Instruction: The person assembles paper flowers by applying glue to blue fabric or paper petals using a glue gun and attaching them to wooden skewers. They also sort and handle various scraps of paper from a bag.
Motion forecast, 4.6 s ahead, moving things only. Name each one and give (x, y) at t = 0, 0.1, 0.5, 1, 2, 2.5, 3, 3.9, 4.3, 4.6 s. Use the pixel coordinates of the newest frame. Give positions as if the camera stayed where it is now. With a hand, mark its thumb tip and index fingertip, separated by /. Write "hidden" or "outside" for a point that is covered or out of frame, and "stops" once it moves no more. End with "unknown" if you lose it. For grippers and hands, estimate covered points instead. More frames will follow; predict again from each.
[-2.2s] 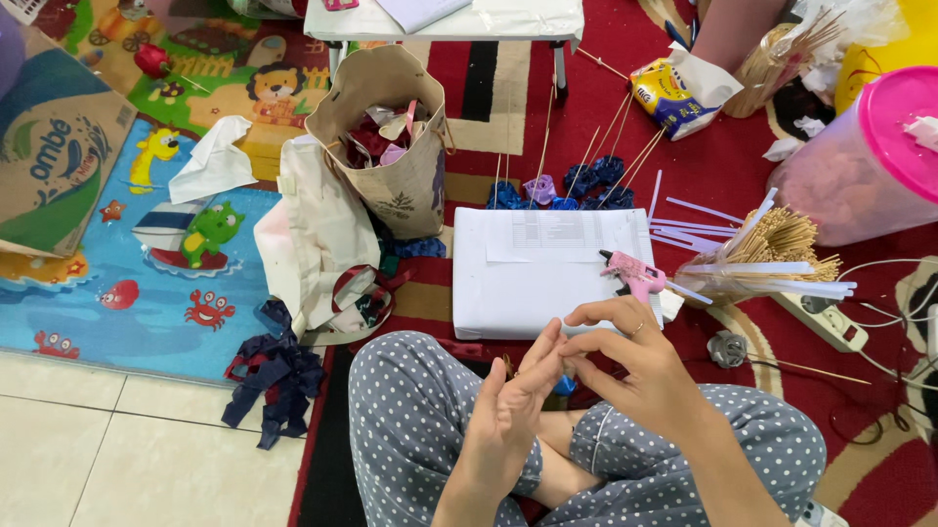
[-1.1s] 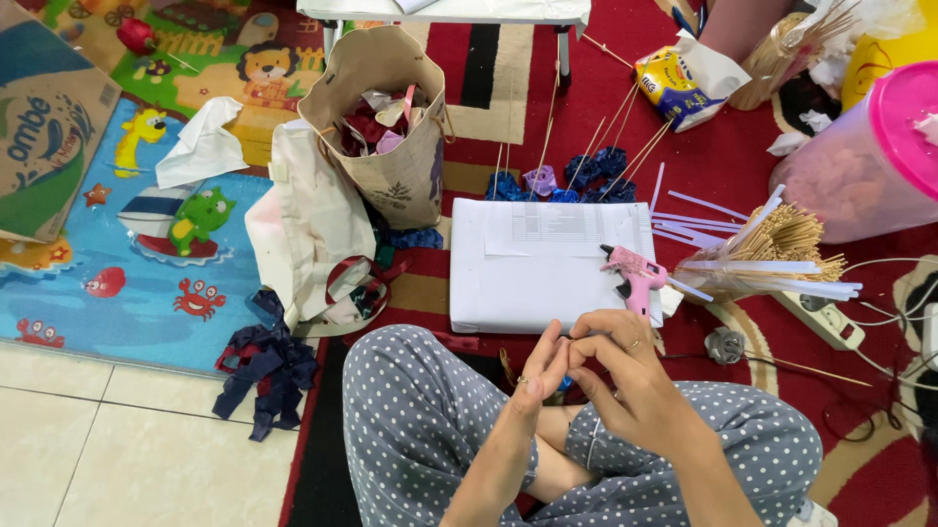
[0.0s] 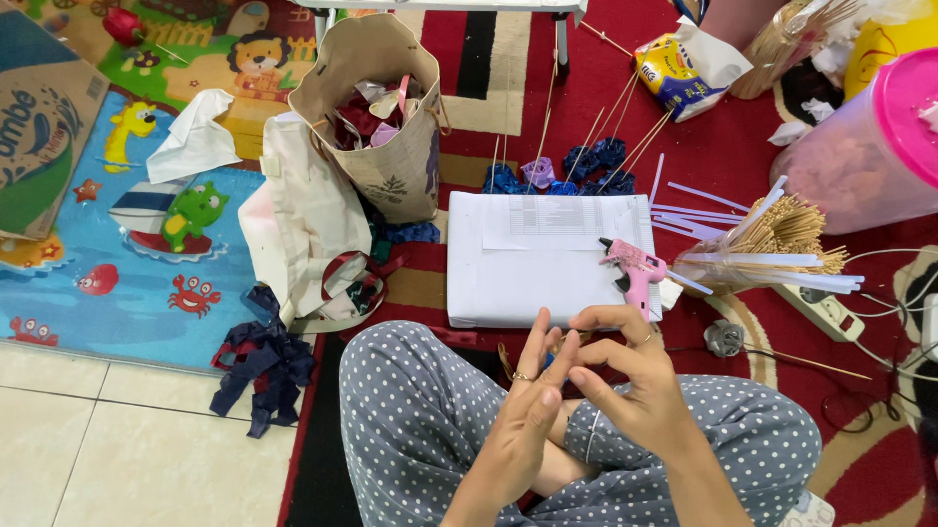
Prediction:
brown paper bag: (372, 120) (372, 120) (372, 120) (372, 120) (372, 120) (372, 120) (372, 120) (388, 188) (398, 189) (400, 197)
left hand: (555, 386)/(579, 334) (557, 392)/(587, 343) (545, 388)/(586, 339) (565, 396)/(590, 343) (522, 369)/(513, 372) (522, 366)/(510, 390) (437, 346)/(467, 348) (419, 287)/(420, 273) (421, 297)/(427, 293) (422, 307)/(425, 311)
right hand: (573, 368)/(570, 368) (580, 370)/(573, 377) (597, 369)/(588, 379) (588, 358)/(590, 365) (575, 369)/(563, 361) (585, 391)/(576, 419) (669, 361)/(646, 406) (526, 367)/(515, 365) (409, 270)/(386, 247) (395, 231)/(395, 212)

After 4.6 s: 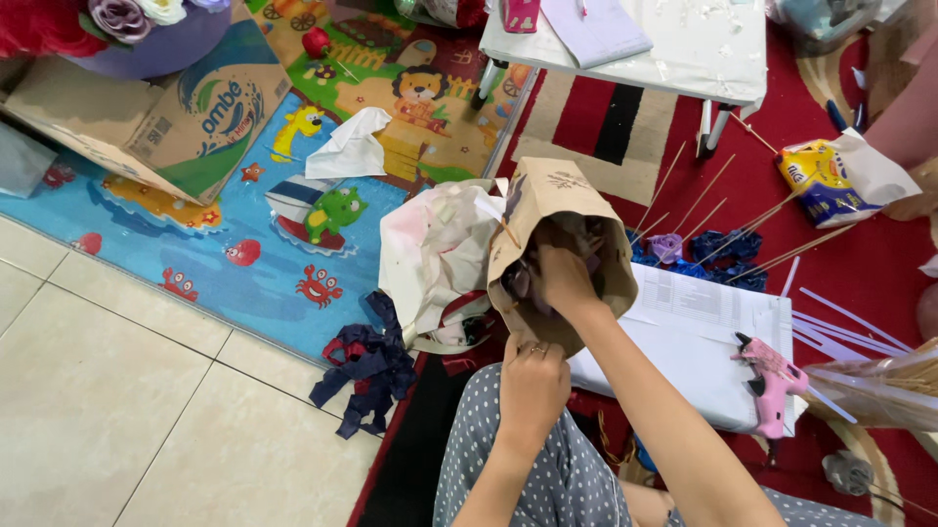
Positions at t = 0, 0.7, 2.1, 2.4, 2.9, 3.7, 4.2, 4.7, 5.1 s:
dark red folded ribbon strip: hidden (573, 296) (421, 394) stops
dark red folded ribbon strip: hidden hidden (548, 263) (570, 252) (567, 251) (553, 298) (356, 350) (359, 339) (359, 339)
left hand: (554, 359)/(556, 364) (558, 339)/(541, 313) (561, 348)/(562, 347) stops
right hand: (538, 278)/(539, 259) (576, 312)/(566, 299) (522, 279)/(534, 256) (548, 257)/(546, 246) (579, 258)/(545, 237) (530, 282)/(525, 294) (417, 355)/(396, 349) (548, 234)/(563, 226) (571, 239)/(556, 222)

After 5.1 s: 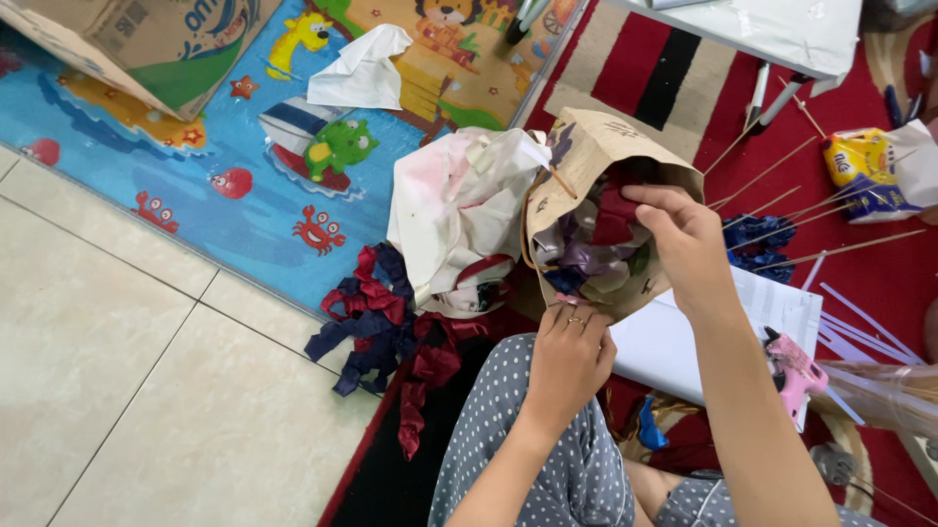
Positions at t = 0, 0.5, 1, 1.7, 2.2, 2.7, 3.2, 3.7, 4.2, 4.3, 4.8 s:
dark red folded ribbon strip: (616, 215) (698, 234) (427, 388) (305, 381) stops
bunch of silver folded ribbons: hidden hidden hidden hidden (677, 210) (784, 219) (682, 308) (720, 330) (722, 353) (722, 357) (723, 376)
left hand: (602, 328)/(604, 325) (601, 333)/(606, 327) (602, 329)/(602, 331) (606, 331)/(608, 326) (605, 331)/(606, 330) (603, 339)/(602, 314) (637, 354)/(577, 296) (598, 327)/(603, 303) (620, 332)/(603, 309) (619, 340)/(601, 308) (598, 325)/(596, 308)
right hand: (640, 212)/(625, 190) (816, 251)/(774, 230) (528, 452)/(468, 452) (623, 235)/(627, 220) (704, 220)/(698, 206) outside (703, 361)/(696, 349) (930, 359)/outside unknown

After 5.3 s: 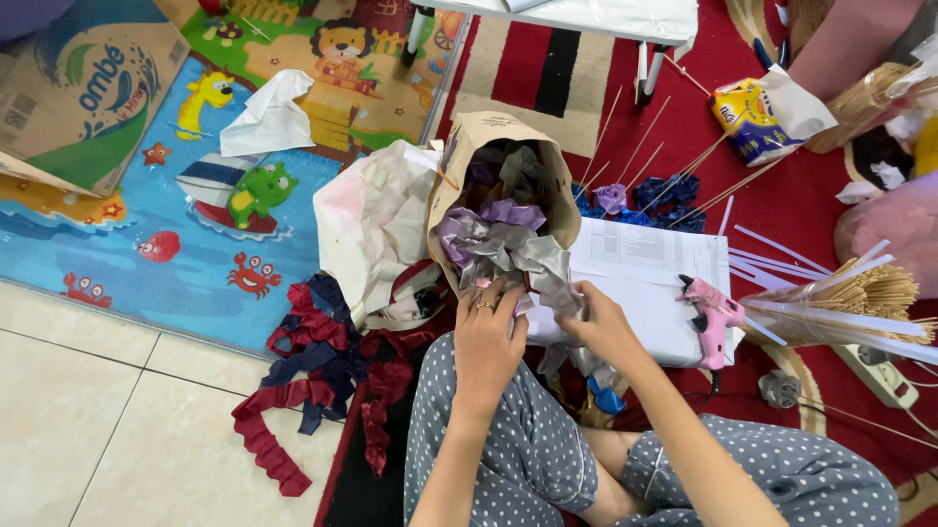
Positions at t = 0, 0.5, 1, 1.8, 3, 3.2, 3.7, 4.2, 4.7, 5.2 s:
brown paper bag: (503, 199) (502, 200) (505, 198) (497, 198) (507, 196) (518, 191) (499, 195) (504, 203) (506, 177) (495, 105)
bunch of silver folded ribbons: (551, 285) (681, 285) (591, 270) (584, 252) (615, 296) stops
silver folded ribbon strip: hidden hidden hidden hidden hidden hidden (543, 190) (705, 194) (848, 302) (695, 307)
left hand: (517, 308)/(522, 287) (517, 311)/(523, 285) (519, 306)/(525, 285) (509, 306)/(512, 287) (510, 303)/(522, 281) (511, 303)/(524, 279) (505, 299)/(509, 275) (506, 304)/(503, 274) (524, 251)/(499, 219) (550, 212)/(544, 163)
right hand: (557, 323)/(561, 294) (709, 266)/(718, 248) (592, 278)/(583, 270) (646, 168)/(634, 145) (525, 213)/(528, 208) (540, 220)/(541, 223) (547, 207)/(542, 199) (757, 166)/(785, 154) (934, 271)/outside (699, 292)/(700, 270)

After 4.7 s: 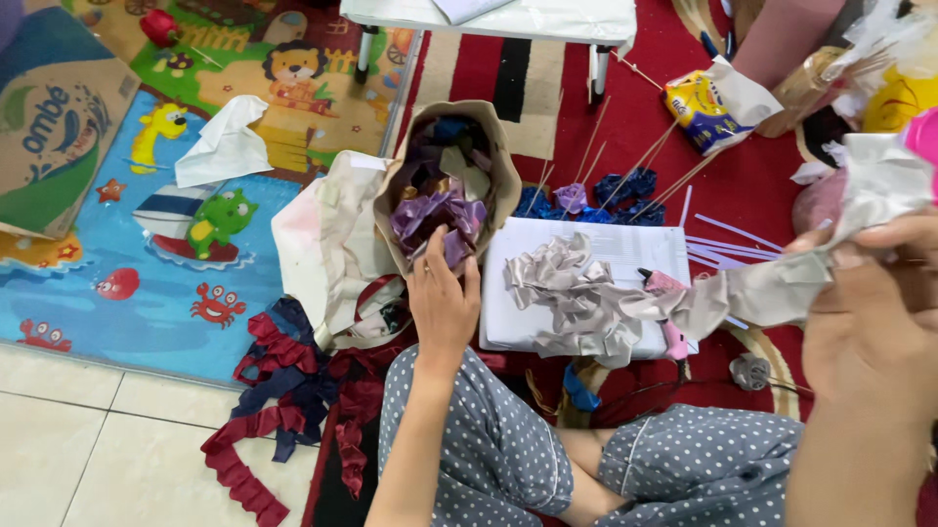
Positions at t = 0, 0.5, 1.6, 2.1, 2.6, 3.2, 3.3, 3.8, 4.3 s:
brown paper bag: (447, 187) (427, 119) (433, 136) stops
bunch of silver folded ribbons: (569, 293) (569, 293) (483, 246) (465, 279) (453, 285) stops
silver folded ribbon strip: (769, 285) (640, 301) (647, 295) (634, 308) (698, 348) (658, 376) (661, 376) (658, 357) (608, 338)
left hand: (470, 259)/(443, 230) (496, 218)/(484, 171) (476, 278)/(471, 242) (510, 322)/(445, 265) (633, 394)/(656, 373) (616, 438)/(614, 425) (601, 444)/(600, 427) (541, 399)/(530, 411) (489, 350)/(506, 352)
right hand: (841, 249)/(864, 243) (642, 286)/(641, 265) (686, 332)/(671, 298) (679, 326)/(667, 300) (732, 305)/(733, 289) (752, 345)/(754, 346) (760, 353)/(760, 348) (789, 345)/(799, 339) (767, 299)/(781, 289)

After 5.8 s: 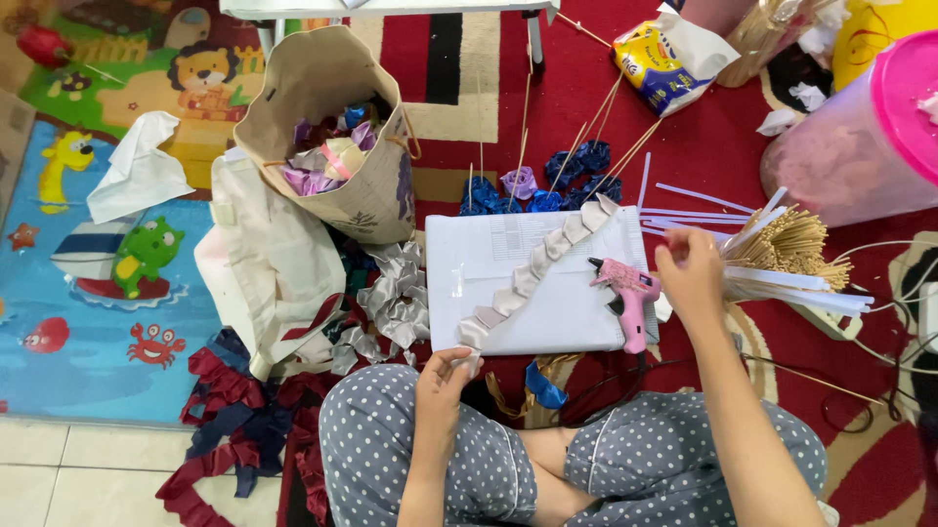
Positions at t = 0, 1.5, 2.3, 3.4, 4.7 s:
pink glue gun: (627, 293) (539, 412) (549, 386) (587, 368) (535, 413)
silver folded ribbon strip: (533, 269) (525, 294) stops
left hand: (468, 362)/(468, 350) (478, 382)/(487, 348) stops
right hand: (662, 252)/(668, 236) (552, 436)/(558, 443) (557, 411)/(563, 409) (582, 393)/(577, 367) (544, 434)/(547, 431)

